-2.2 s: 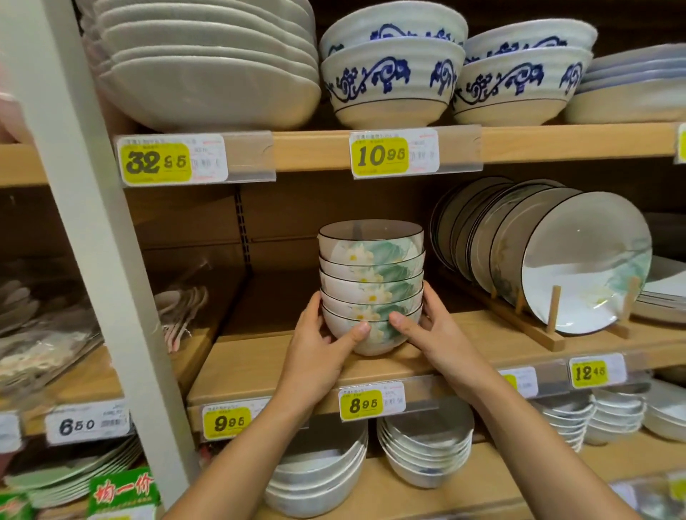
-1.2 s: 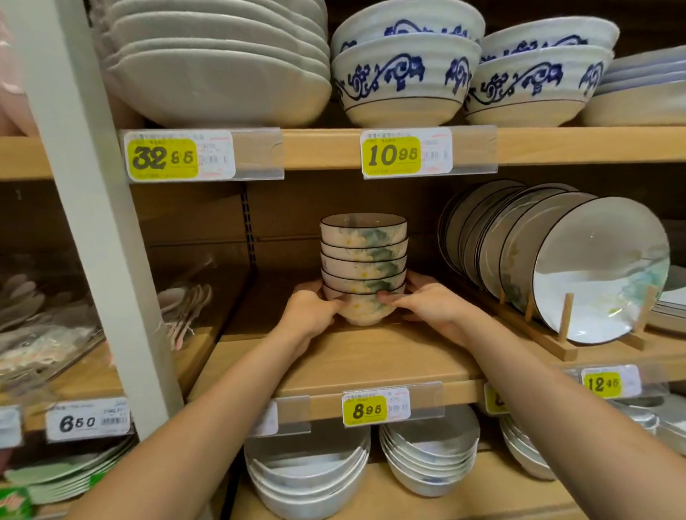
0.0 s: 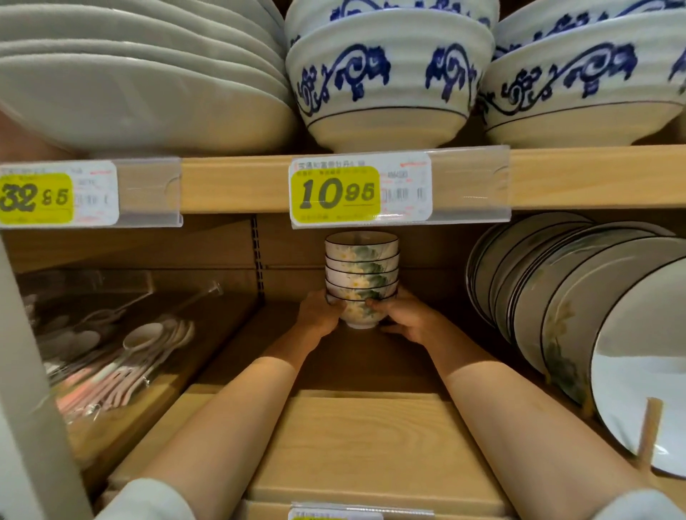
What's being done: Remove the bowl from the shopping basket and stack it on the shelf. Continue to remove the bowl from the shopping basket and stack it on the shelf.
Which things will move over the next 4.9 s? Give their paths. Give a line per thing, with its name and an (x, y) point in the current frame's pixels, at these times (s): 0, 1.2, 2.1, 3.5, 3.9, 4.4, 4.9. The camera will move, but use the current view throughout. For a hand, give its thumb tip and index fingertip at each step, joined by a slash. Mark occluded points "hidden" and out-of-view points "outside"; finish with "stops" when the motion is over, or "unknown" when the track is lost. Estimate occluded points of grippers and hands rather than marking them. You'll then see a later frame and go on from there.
left hand: (343, 300)/(341, 297) (252, 435)/(269, 410) unknown
right hand: (362, 304)/(371, 284) (356, 375)/(358, 353) outside outside outside outside unknown

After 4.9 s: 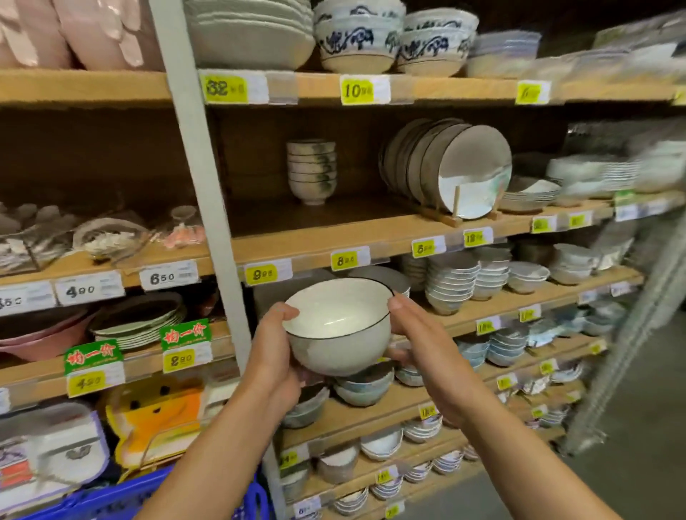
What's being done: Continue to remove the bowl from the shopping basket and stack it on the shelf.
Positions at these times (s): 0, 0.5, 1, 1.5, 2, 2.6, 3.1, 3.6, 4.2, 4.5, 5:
white floral bowl with dark rim: (339, 327) (403, 262) (362, 216) (346, 217) stops
left hand: (298, 312)/(310, 304) (371, 231)/(380, 234) (335, 190)/(337, 191) (328, 203)/(320, 199) (348, 199)/(306, 197) (342, 206)/(319, 202) (344, 202)/(330, 202) (323, 204)/(322, 207) (317, 198)/(317, 201) (277, 260)/(291, 256) outside
right hand: (389, 297)/(369, 286) (443, 237)/(427, 227) (389, 193)/(369, 199) (371, 197)/(356, 198) (355, 195)/(350, 195) (357, 201)/(354, 197) (361, 199)/(349, 199) (364, 200)/(353, 199) (366, 190)/(359, 192) (383, 205)/(367, 199) (194, 497)/(185, 506)

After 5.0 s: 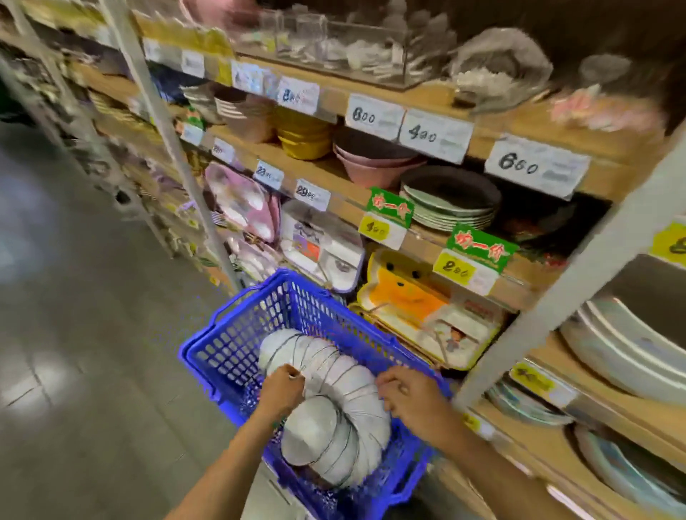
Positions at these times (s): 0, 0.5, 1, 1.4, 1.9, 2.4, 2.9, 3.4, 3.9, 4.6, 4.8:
white floral bowl with dark rim: (312, 431) (311, 435) (312, 413) (329, 316) (393, 248) outside hidden hidden hidden outside outside
left hand: (298, 380)/(299, 383) (300, 420)/(298, 410) (293, 392)/(303, 387) (303, 307)/(309, 312) (346, 214)/(368, 199) outside unknown
right hand: (387, 393)/(378, 397) (333, 423)/(337, 418) (338, 393)/(336, 383) (361, 302)/(353, 284) (462, 236)/(450, 223) outside unknown

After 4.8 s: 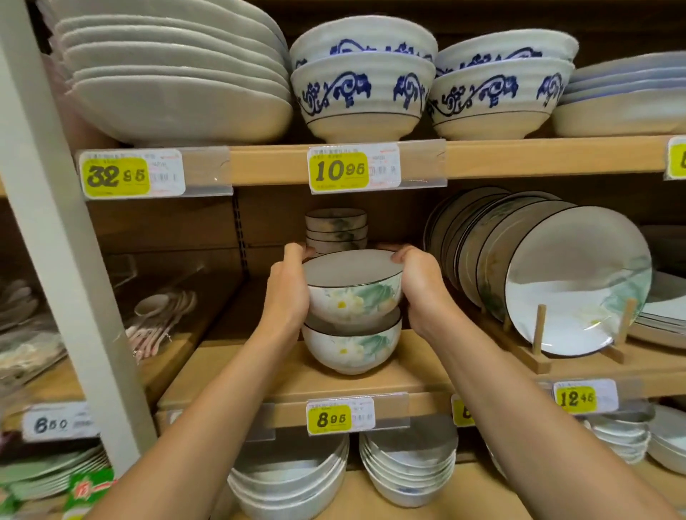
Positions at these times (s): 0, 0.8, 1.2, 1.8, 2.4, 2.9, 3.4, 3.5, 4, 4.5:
white floral bowl with dark rim: (353, 287) (352, 305) stops
left hand: (299, 241)/(332, 253) (295, 301)/(312, 273) (304, 267)/(326, 269) (194, 357)/(216, 337) outside outside outside outside outside outside
right hand: (394, 260)/(381, 258) (395, 277)/(374, 287) (397, 277)/(370, 286) (402, 278)/(382, 247) outside outside outside outside outside outside

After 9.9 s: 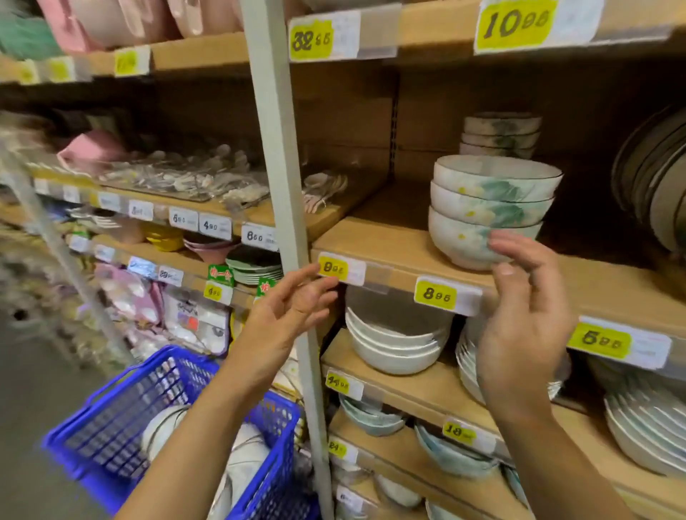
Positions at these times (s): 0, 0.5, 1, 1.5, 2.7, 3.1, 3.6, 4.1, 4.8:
white floral bowl with dark rim: hidden (173, 497) (195, 504) outside (142, 323) (110, 255) (128, 240) (373, 296) (518, 300)
left hand: (316, 290)/(321, 267) (188, 413)/(194, 418) (181, 467)/(179, 480) (187, 513)/(186, 518) (116, 313)/(139, 303) (103, 257)/(121, 242) (131, 228)/(173, 214) (335, 249)/(364, 241) (435, 255)/(466, 228)
right hand: (504, 262)/(489, 240) (239, 420)/(229, 427) (208, 478)/(225, 487) (232, 482)/(245, 457) (185, 315)/(187, 320) (173, 238)/(157, 242) (209, 232)/(220, 223) (466, 272)/(442, 241) (601, 244)/(546, 241)

